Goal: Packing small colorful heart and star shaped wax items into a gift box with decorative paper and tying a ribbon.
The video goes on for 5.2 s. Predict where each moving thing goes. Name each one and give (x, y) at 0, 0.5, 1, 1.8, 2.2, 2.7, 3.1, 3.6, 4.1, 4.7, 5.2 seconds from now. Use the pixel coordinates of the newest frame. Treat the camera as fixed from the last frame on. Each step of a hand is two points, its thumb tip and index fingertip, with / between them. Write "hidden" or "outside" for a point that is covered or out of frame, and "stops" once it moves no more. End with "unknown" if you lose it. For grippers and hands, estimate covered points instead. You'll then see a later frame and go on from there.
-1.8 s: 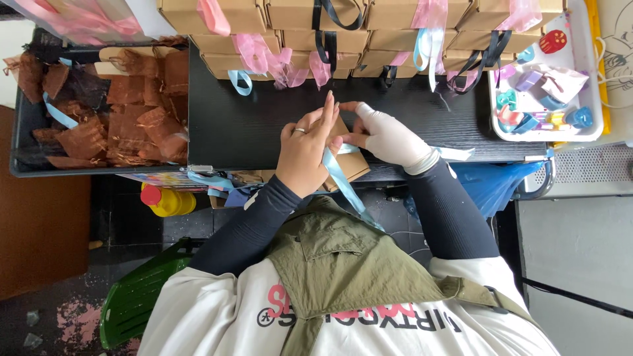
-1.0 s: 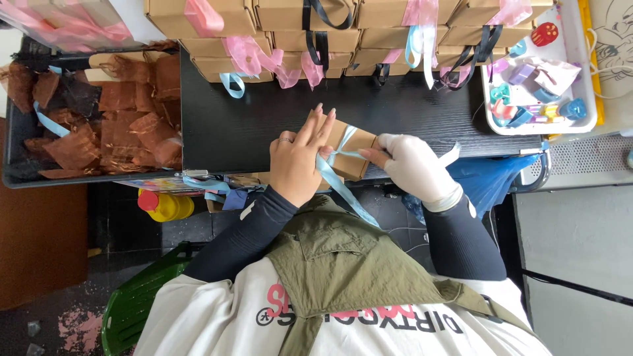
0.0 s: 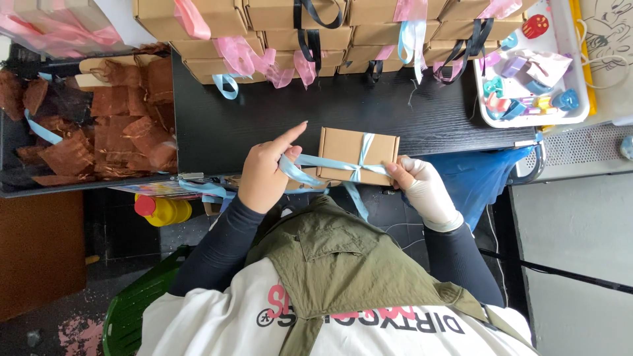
small closed cardboard gift box: (358, 156) (361, 159) (382, 119) (337, 151) (331, 144) (327, 135) (332, 137) stops
light blue satin ribbon: (354, 167) (345, 160) (363, 133) (334, 167) (333, 157) (329, 142) (332, 143) (340, 141) (341, 138) (334, 141) (339, 137)
left hand: (300, 148)/(305, 122) (301, 181)/(301, 173) (338, 192)/(350, 193) (316, 157)/(305, 134) (313, 150)/(301, 125) (311, 139)/(281, 105) (319, 141)/(291, 109) (366, 185)/(365, 154) (334, 157)/(327, 139) (277, 123)/(274, 122) (342, 147)/(332, 137)
right hand: (388, 165)/(389, 181) (398, 160)/(394, 177) (399, 161)/(357, 137) (369, 162)/(357, 158) (360, 154)/(369, 159) (352, 131)/(371, 142) (362, 114)/(355, 128) (370, 113)/(361, 126) (369, 115)/(360, 134) (370, 115)/(363, 136) (373, 120)/(356, 134)

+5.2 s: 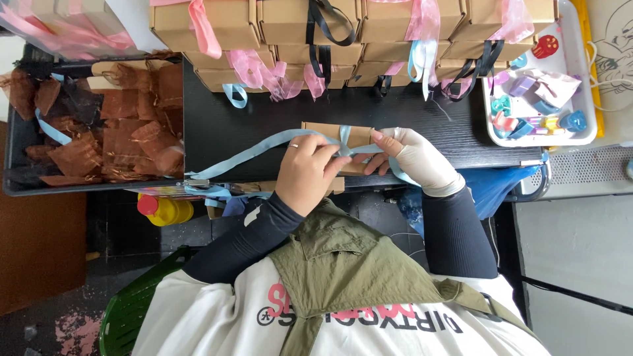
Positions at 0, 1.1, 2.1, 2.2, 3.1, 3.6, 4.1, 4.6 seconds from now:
light blue satin ribbon: (343, 149) (350, 149) (350, 148) (351, 148) (349, 151) (331, 153) stops
left hand: (345, 160)/(336, 149) (345, 145)/(334, 151) (346, 143)/(336, 148) (345, 143)/(336, 148) (362, 168)/(337, 149) (330, 183)/(325, 148) (316, 162)/(296, 155) (300, 160)/(285, 165)
right hand: (377, 134)/(359, 147) (349, 183)/(352, 163) (381, 222)/(386, 192) (357, 198)/(357, 171) (380, 161)/(387, 163) (362, 161)/(371, 172) (350, 164)/(365, 143) (351, 156)/(370, 154)

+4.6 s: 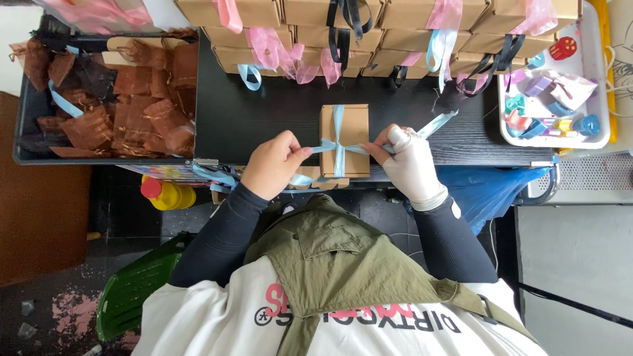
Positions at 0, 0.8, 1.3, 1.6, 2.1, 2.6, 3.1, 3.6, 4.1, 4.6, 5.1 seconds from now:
small closed cardboard gift box: (345, 140) (346, 143) (344, 143) (345, 142) (345, 143) (345, 143) (344, 146) (344, 146) (344, 146) (339, 149) (345, 155)
light blue satin ribbon: (338, 147) (334, 152) (330, 149) (329, 149) (337, 141) (331, 158) (333, 154) (333, 156) (345, 155) (336, 155) (340, 159)
left hand: (311, 151)/(295, 155) (299, 170)/(302, 185) (297, 171)/(299, 183) (312, 184)/(316, 178) (328, 147)/(352, 131) (338, 151)/(322, 148) (332, 149)/(320, 137) (331, 153)/(337, 146) (343, 152)/(336, 106) (331, 151)/(337, 145) (342, 156)/(348, 148)
right hand: (363, 149)/(381, 149) (368, 156)/(345, 145) (354, 159)/(340, 145) (356, 162)/(341, 145) (356, 162)/(346, 148) (362, 150)/(367, 140) (398, 149)/(385, 165) (390, 134)/(380, 145) (336, 175)/(340, 169) (361, 162)/(366, 160) (346, 154)/(368, 147)

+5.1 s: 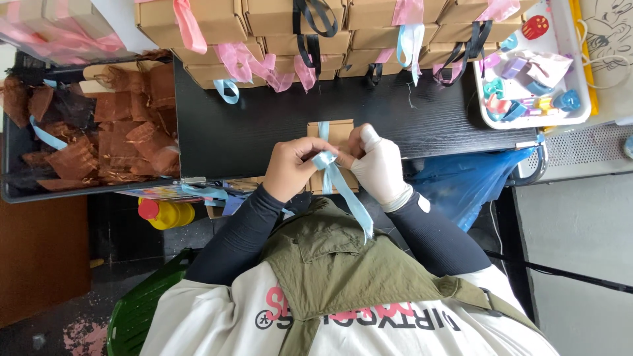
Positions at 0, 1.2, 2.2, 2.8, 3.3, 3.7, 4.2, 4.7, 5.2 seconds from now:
small closed cardboard gift box: (331, 155) (334, 148) (337, 149) (284, 145) (228, 107) (229, 103) (236, 93) stops
light blue satin ribbon: (326, 160) (335, 158) (342, 155) (293, 147) (238, 104) (240, 98) (242, 89) stops
open empty cardboard box: hidden hidden hidden hidden hidden hidden hidden (317, 171) (286, 177)
left hand: (328, 156)/(333, 148) (292, 167)/(277, 155) (345, 190)/(324, 119) (312, 175)/(257, 131) (260, 129)/(185, 102) (254, 128)/(190, 98) (255, 138)/(180, 105) (240, 121)/(181, 103) (240, 120)/(187, 103)
right hand: (332, 154)/(353, 145) (369, 145)/(374, 143) (386, 132)/(390, 145) (391, 123)/(381, 127) (395, 128)/(388, 131) (401, 123)/(393, 125) (379, 151)/(385, 159) (313, 182)/(307, 174) (284, 178)/(287, 180)

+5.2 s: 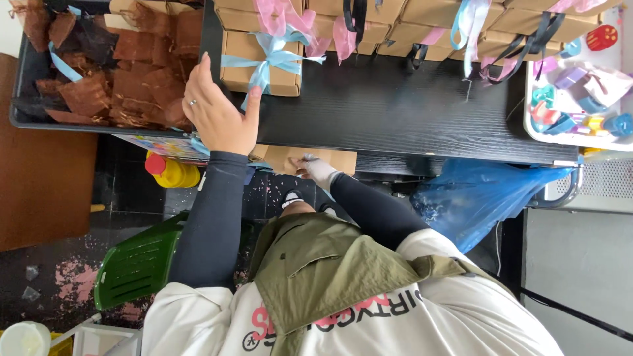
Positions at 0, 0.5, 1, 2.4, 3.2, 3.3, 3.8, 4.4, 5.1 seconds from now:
open empty cardboard box: (295, 160) (340, 171) (372, 182) (405, 76) stops
bunch of blue and white shredded paper: hidden hidden hidden hidden hidden hidden (429, 191) (492, 185) (488, 207)
blue plastic bag: (477, 198) (477, 198) (477, 198) (499, 187) (503, 182) (501, 180) (506, 184) (506, 177) (512, 175)
left hand: (259, 86)/(203, 56) (256, 94)/(221, 77) (350, 217)/(354, 200) (435, 225)/(439, 213) (414, 197)/(426, 177) (413, 196)/(424, 178) (425, 207)/(429, 178) (425, 202)/(425, 190) (440, 220)/(447, 182)
right hand: (293, 160)/(295, 163) (368, 179)/(351, 171) (408, 196)/(384, 179) (447, 185)/(439, 190) (430, 189)/(439, 177) (418, 187)/(436, 171) (430, 202)/(431, 191) (486, 193)/(475, 188) (516, 195)/(495, 193)

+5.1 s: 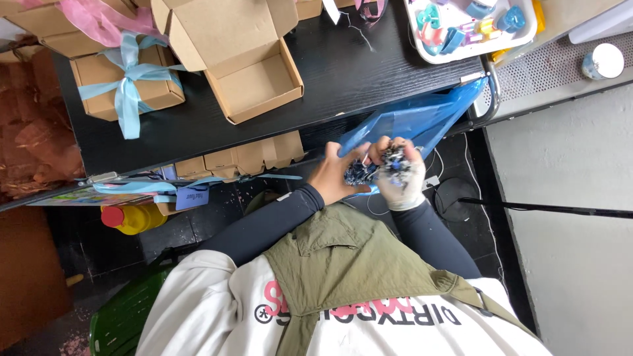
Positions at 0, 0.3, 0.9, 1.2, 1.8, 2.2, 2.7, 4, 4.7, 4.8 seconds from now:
bunch of blue and white shredded paper: (395, 163) (391, 147) (411, 147) (416, 146) (415, 142) (497, 122) (398, 154) (178, 138) (186, 115) (190, 105)
blue plastic bag: (410, 124) (414, 122) (402, 127) (402, 125) (405, 121) (406, 129) (406, 122) (404, 100) stops
left hand: (367, 190)/(362, 150) (354, 173)/(354, 162) (355, 173)/(351, 167) (357, 171)/(345, 148) (352, 170)/(357, 161) (348, 173)/(347, 168) (351, 176)/(356, 154) (145, 109)/(177, 129) (167, 114)/(177, 109) (175, 107)/(174, 94)
right hand: (416, 142)/(397, 147) (382, 149)/(390, 133) (425, 147)/(410, 136) (415, 152)/(409, 132) (416, 145)/(411, 124) (508, 116)/(512, 97) (426, 128)/(410, 147) (319, 47)/(325, 32) (323, 45)/(331, 45) (325, 45)/(331, 44)

